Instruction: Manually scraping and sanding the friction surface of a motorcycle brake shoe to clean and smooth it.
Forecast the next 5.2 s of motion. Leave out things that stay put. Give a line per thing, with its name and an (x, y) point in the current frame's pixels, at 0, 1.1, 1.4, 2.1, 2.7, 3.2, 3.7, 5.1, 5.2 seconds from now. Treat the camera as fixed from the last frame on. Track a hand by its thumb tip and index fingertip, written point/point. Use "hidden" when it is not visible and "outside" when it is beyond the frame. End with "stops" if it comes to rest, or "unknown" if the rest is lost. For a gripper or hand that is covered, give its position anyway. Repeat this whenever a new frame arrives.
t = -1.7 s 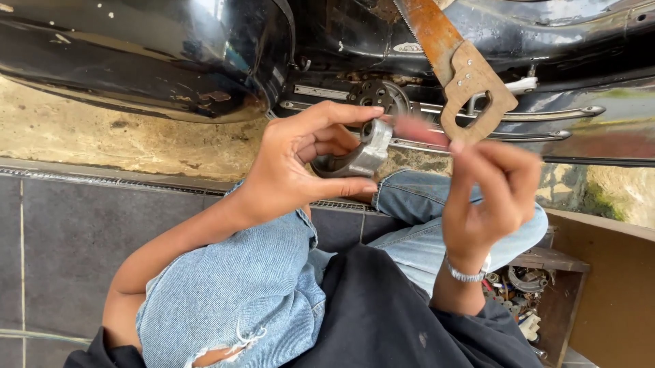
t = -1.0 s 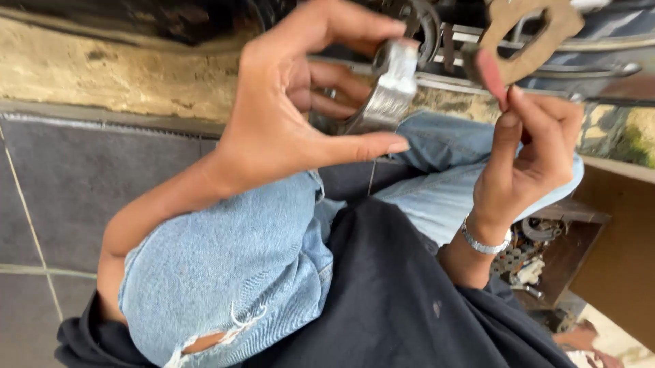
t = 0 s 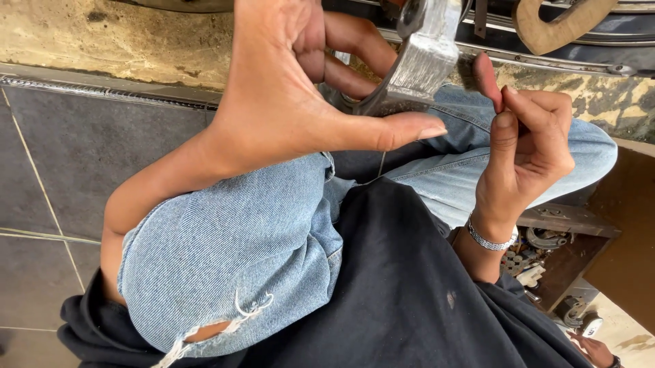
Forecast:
curved metal brake shoe: (418, 66) (415, 84) (420, 77) (408, 69) (430, 85) (426, 107) (429, 96) (438, 102) (461, 89)
red-handled wire brush: (488, 82) (495, 123) (431, 122) (537, 62) (463, 82) (461, 111) (466, 97) (476, 106) (509, 92)
left hand: (417, 137)/outside (423, 151)/outside (417, 156)/(431, 17) (414, 136)/outside (433, 130)/outside unknown
right hand: (500, 107)/(505, 92) (517, 137)/(521, 123) (474, 120)/(480, 115) (515, 107)/(477, 64) (380, 143)/(399, 102) (387, 153)/(404, 124) (406, 141)/(415, 115) (423, 148)/(431, 118) (436, 143)/(449, 112)

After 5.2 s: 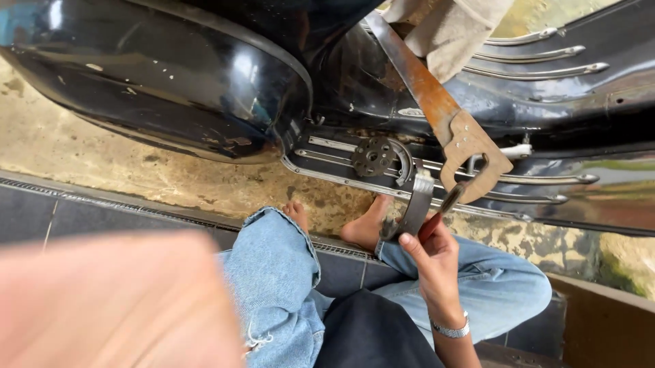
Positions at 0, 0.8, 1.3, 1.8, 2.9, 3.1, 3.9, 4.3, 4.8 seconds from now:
curved metal brake shoe: (414, 206) (386, 190) (377, 208) (375, 227) (370, 228) (368, 231) (365, 173) (353, 153) (363, 172)
red-handled wire brush: (442, 210) (438, 212) (428, 229) (480, 213) (423, 231) (477, 198) (391, 216) (422, 200) (440, 194)
left hand: (166, 282)/(15, 304) (395, 235)/(426, 201) (368, 245)/(402, 229) (360, 262)/(375, 261) (361, 264)/(372, 255) (353, 264)/(366, 257) (378, 199)/(358, 205) (381, 172)/(361, 198) (385, 197)/(377, 197)
right hand: (402, 239)/(409, 220) (400, 241)/(395, 222) (444, 218)/(443, 201) (502, 202)/(511, 206) (446, 213)/(464, 218) (494, 197)/(511, 201) (412, 207)/(424, 213) (439, 205)/(444, 213) (459, 197)/(463, 207)

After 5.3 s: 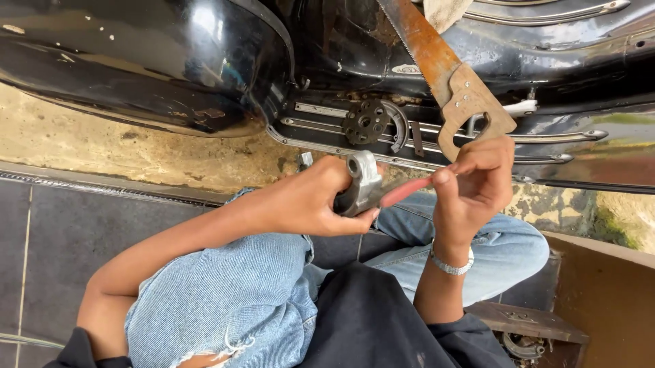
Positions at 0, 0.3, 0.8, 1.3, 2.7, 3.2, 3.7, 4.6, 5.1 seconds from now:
curved metal brake shoe: (359, 187) (363, 186) (362, 184) (371, 187) (369, 192) (374, 191) (372, 195) (362, 193) (366, 190)
red-handled wire brush: (409, 189) (408, 184) (378, 219) (356, 232) (413, 209) (387, 219) (427, 191) (389, 219) (406, 214)
left hand: (372, 216)/(355, 214) (377, 213)/(351, 211) (374, 221)/(381, 196) (381, 222)/(386, 203) (375, 222)/(389, 203) (383, 225)/(395, 200) (381, 219)/(380, 207) (375, 229)/(384, 211) (374, 224)/(386, 199)
right hand: (436, 169)/(453, 168) (435, 168)/(449, 169) (394, 181)/(413, 182) (394, 175)/(415, 194) (467, 147)/(471, 164) (424, 166)/(434, 187) (471, 135)/(479, 155) (422, 174)/(431, 196) (447, 157)/(451, 178)

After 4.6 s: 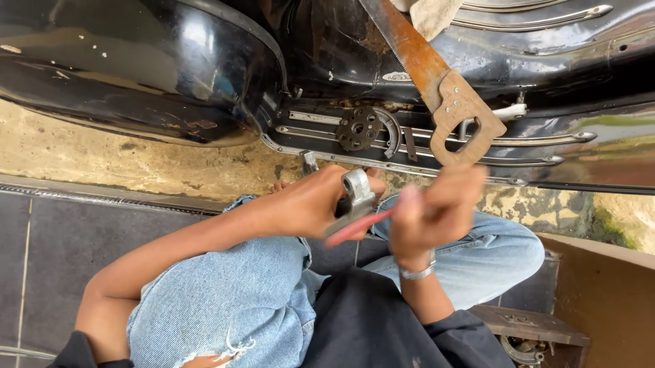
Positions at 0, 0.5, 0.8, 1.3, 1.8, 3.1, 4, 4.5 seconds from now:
curved metal brake shoe: (355, 196) (359, 194) (362, 194) (362, 199) (364, 203) (290, 123) (362, 210) (350, 214)
red-handled wire brush: (360, 226) (387, 210) (401, 200) (368, 235) (364, 248) (361, 116) (349, 112) (349, 112)
dark brown sandpaper strip: (410, 143) (410, 143) (410, 143) (410, 143) (410, 143) (410, 143) (410, 143) (402, 160)
left hand: (368, 232)/(377, 213) (367, 227)/(379, 202) (369, 227)/(380, 204) (370, 233)/(381, 213) (369, 232)/(378, 218) (273, 130)/(299, 103) (352, 213)/(384, 186) (361, 227)/(375, 193)
right hand: (413, 177)/(423, 198) (437, 159)/(443, 180) (448, 150)/(453, 171) (410, 174)/(422, 197) (408, 183)/(417, 206) (381, 133)/(382, 120) (402, 159)/(406, 141) (399, 173)/(418, 153)

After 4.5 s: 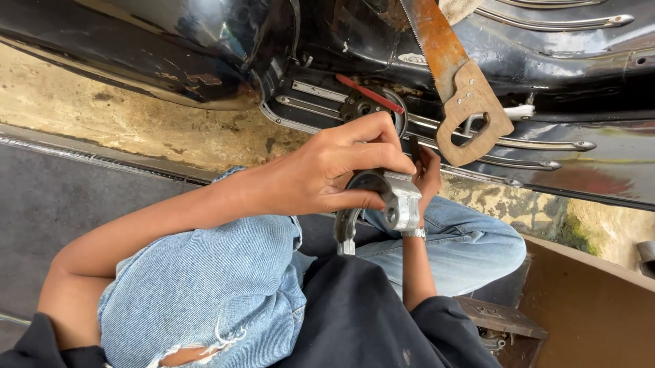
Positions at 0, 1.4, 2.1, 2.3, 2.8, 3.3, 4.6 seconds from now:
curved metal brake shoe: (379, 196) (332, 225) (352, 263) (345, 276) (306, 257) (303, 258) (296, 252)
dark brown sandpaper strip: (414, 149) (485, 207) (484, 251) (416, 254) (348, 244) (343, 243) (336, 239)
left hand: (388, 210)/(409, 176) (354, 237)/(354, 221) (387, 292)/(378, 241) (383, 294)/(354, 258) (344, 266)/(308, 244) (344, 258)/(302, 245) (339, 258)/(297, 244)
right hand: (404, 163)/(425, 144) (452, 220)/(483, 190) (455, 227)/(460, 234) (424, 251)/(411, 237) (342, 250)/(339, 232) (345, 246)/(343, 231) (339, 241)/(338, 229)

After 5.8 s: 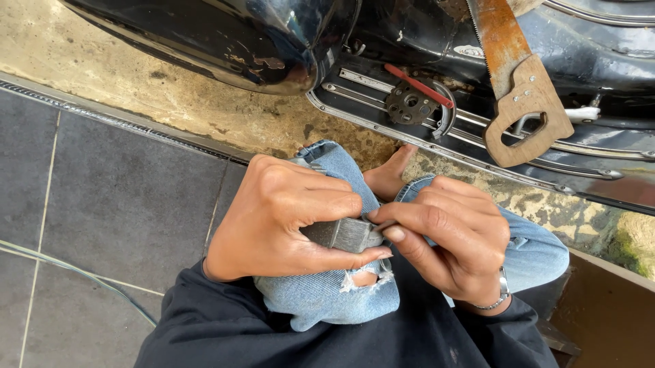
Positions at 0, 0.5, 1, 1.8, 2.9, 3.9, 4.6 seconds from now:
dark brown sandpaper strip: (386, 225) (385, 230) (382, 238) (381, 238) (381, 229) (380, 229) (374, 234)
right hand: (378, 227)/(376, 217) (378, 232)/(375, 214) (378, 241)/(373, 221) (378, 238)/(373, 219) (382, 223)/(375, 205) (379, 225)/(375, 206) (373, 232)/(367, 211)

